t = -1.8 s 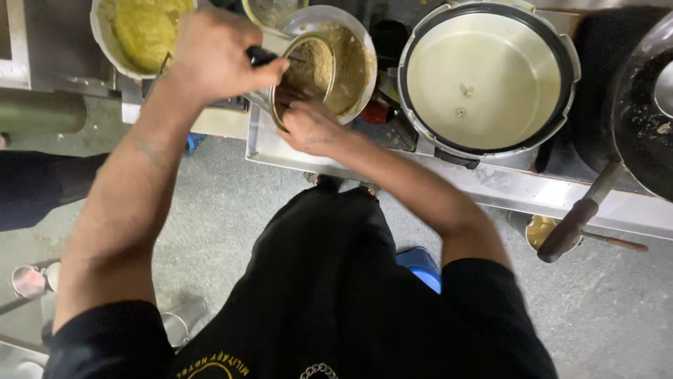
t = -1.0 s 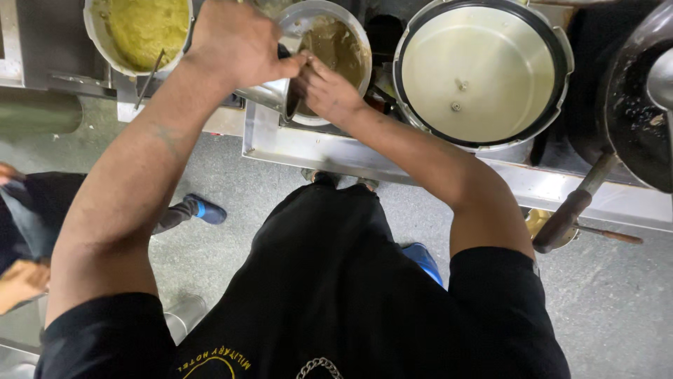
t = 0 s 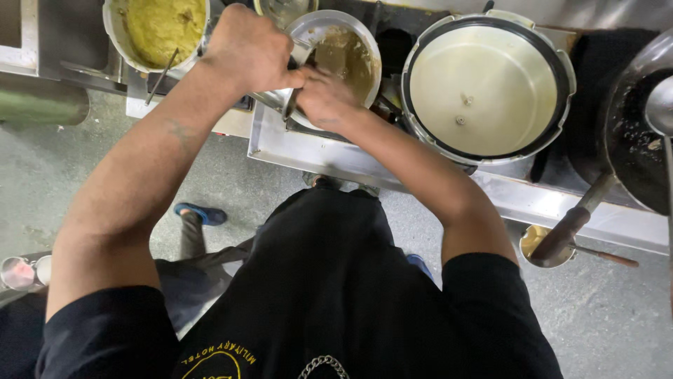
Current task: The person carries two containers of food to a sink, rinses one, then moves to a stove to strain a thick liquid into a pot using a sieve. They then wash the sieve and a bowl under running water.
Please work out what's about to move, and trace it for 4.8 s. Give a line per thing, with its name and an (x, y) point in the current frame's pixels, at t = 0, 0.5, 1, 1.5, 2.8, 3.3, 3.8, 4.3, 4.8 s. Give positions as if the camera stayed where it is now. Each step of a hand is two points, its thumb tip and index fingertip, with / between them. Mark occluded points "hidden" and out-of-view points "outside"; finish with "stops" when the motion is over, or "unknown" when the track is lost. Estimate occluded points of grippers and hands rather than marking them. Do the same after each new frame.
steel mixer jar with black handle: (280, 84) (276, 66) (272, 74) (263, 51) (248, 34) (224, 99) (247, 110) (242, 109) (197, 112)
left hand: (304, 79)/(260, 62) (291, 52)/(249, 50) (258, 61)/(226, 68) (253, 52)/(222, 67) (233, 44)/(212, 66) (155, 120)/(184, 139) (222, 103)/(225, 117) (207, 54)/(217, 81) (144, 139)/(161, 147)
right hand: (305, 100)/(295, 91) (327, 96)/(323, 85) (290, 62)/(287, 27) (310, 67)/(314, 58) (321, 67)/(321, 60) (316, 81)/(317, 72) (252, 32)/(239, 81) (253, 61)/(257, 73) (312, 96)/(308, 82)

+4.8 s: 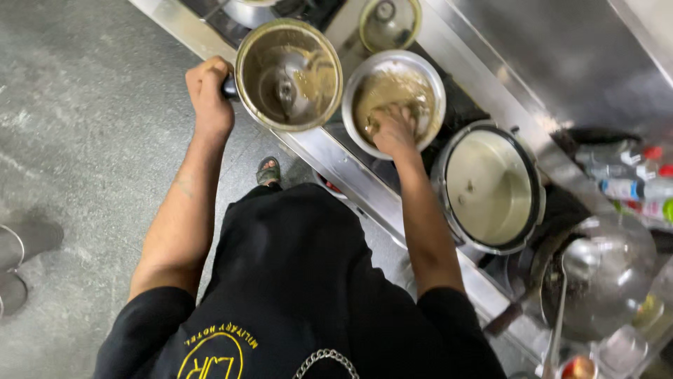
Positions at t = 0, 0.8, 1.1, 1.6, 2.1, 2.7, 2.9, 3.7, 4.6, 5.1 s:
steel mixer jar with black handle: (288, 76) (319, 114) (367, 123) (395, 113) (399, 112) (374, 125) (382, 91) (377, 71) (372, 103) (361, 65)
left hand: (221, 68)/(227, 84) (314, 85)/(286, 87) (402, 96)/(378, 75) (445, 114)/(430, 105) (393, 97)/(388, 73) (383, 120)/(377, 89) (385, 95)/(381, 64) (403, 77)/(398, 47) (391, 106)/(387, 73) (351, 40)/(322, 32)
right hand: (375, 118)/(379, 105) (312, 125)/(310, 118) (352, 124)/(351, 118) (415, 125)/(413, 119) (420, 132)/(428, 124) (351, 118)/(345, 112) (376, 125)/(369, 114) (392, 89)/(393, 71) (361, 110)/(360, 103) (398, 124)/(402, 108)

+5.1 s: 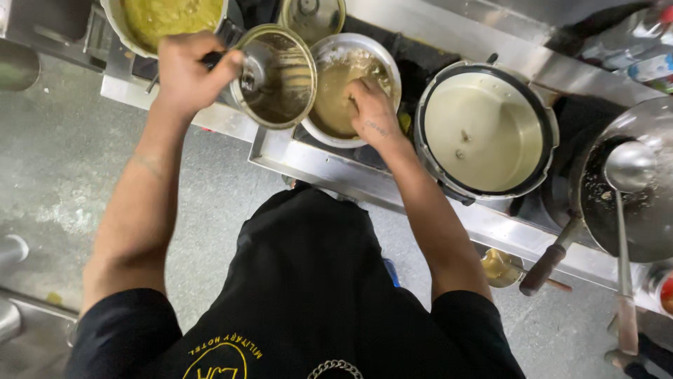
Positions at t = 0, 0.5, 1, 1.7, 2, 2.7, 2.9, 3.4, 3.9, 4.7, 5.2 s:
steel mixer jar with black handle: (271, 77) (222, 108) (286, 77) (257, 78) (252, 83) (270, 102) (272, 86) (258, 124) (282, 151) (219, 187) (47, 177)
left hand: (245, 60)/(222, 64) (110, 105)/(140, 100) (250, 55)/(237, 75) (235, 67)/(221, 84) (272, 103)/(244, 112) (289, 99)/(266, 106) (272, 77)/(251, 92) (219, 142)/(224, 153) (254, 177)/(270, 176) (201, 204)/(215, 213) (43, 201)/(74, 212)
right hand: (351, 110)/(347, 92) (357, 72)/(360, 57) (282, 100)/(270, 96) (336, 98)/(335, 93) (288, 87)/(278, 81) (313, 115)/(308, 107) (331, 111)/(324, 100) (342, 125)/(341, 106) (349, 118)/(357, 107) (281, 118)/(283, 119) (85, 110)/(90, 110)

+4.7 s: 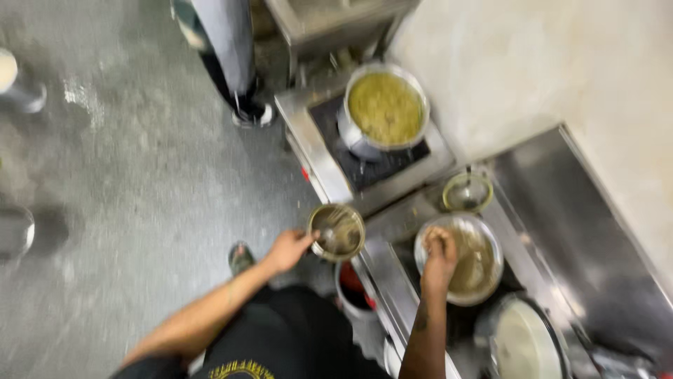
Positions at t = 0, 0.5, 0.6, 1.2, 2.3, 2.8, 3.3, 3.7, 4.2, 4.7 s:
steel mixer jar with black handle: (335, 233) (238, 120) (240, 108) outside outside outside outside (269, 8) (357, 42) (389, 56)
left hand: (316, 234)/(306, 245) (226, 135)/(223, 156) (228, 117)/(224, 138) outside outside outside outside (256, 19)/(238, 28) (342, 42)/(320, 42) (392, 75)/(373, 52)
right hand: (431, 234)/(429, 235) (333, 126)/(330, 126) (334, 113)/(331, 113) outside outside outside (350, 34)/(346, 36) (361, 120)/(357, 120) (401, 137)/(396, 137) (378, 99)/(374, 100)

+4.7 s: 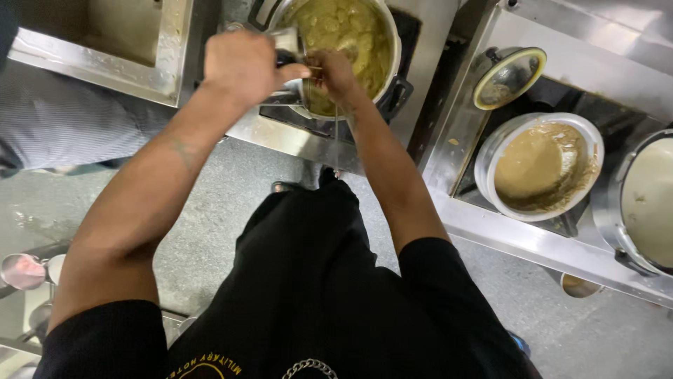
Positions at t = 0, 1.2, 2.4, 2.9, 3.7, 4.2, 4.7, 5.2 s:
steel mixer jar with black handle: (280, 65) (407, 260) (536, 252) stops
wide aluminium bowl: (540, 166) (540, 166) (399, 178) (300, 140) (296, 54) (295, 44) (284, 46) (273, 69)
left hand: (304, 78)/(257, 65) (374, 264)/(375, 240) (347, 195)/(348, 191) (280, 160)/(283, 159) (274, 80)/(270, 76) (279, 69)/(276, 69) (260, 67)/(259, 80) (253, 85)/(251, 103)
right hand: (312, 64)/(308, 65) (426, 261)/(428, 254) (540, 263)/(537, 269) (572, 274)/(555, 272) (484, 220)/(489, 218) (316, 112)/(312, 93) (356, 64)/(338, 49) (364, 58)/(353, 40)

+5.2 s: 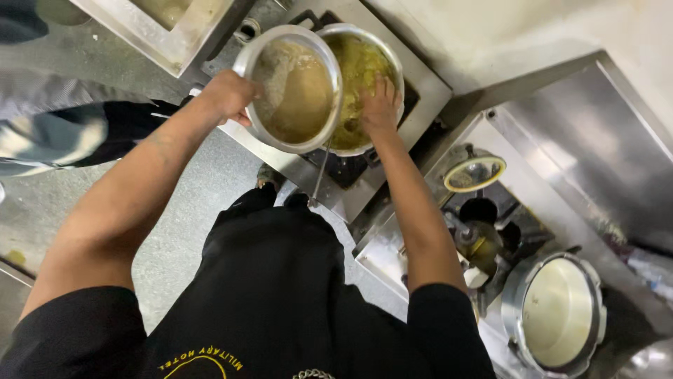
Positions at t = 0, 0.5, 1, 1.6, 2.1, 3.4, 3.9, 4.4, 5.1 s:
wide aluminium bowl: (288, 88) (296, 89) (292, 87) (274, 101) (304, 77) (332, 71) (345, 75) (366, 99) (308, 96)
left hand: (261, 93)/(251, 107) (277, 79)/(252, 80) (281, 85)/(267, 96) (271, 71)/(259, 93) (297, 63)/(274, 68) (304, 74)/(279, 51) (311, 95)/(306, 50) (313, 107)/(322, 70) (275, 115)/(265, 79)
right hand: (364, 109)/(360, 91) (332, 135)/(325, 125) (290, 104)/(283, 86) (308, 91)/(311, 72) (310, 105)/(308, 100) (330, 99)/(331, 84) (364, 73)/(358, 72) (384, 120)/(382, 107) (326, 100)/(330, 89)

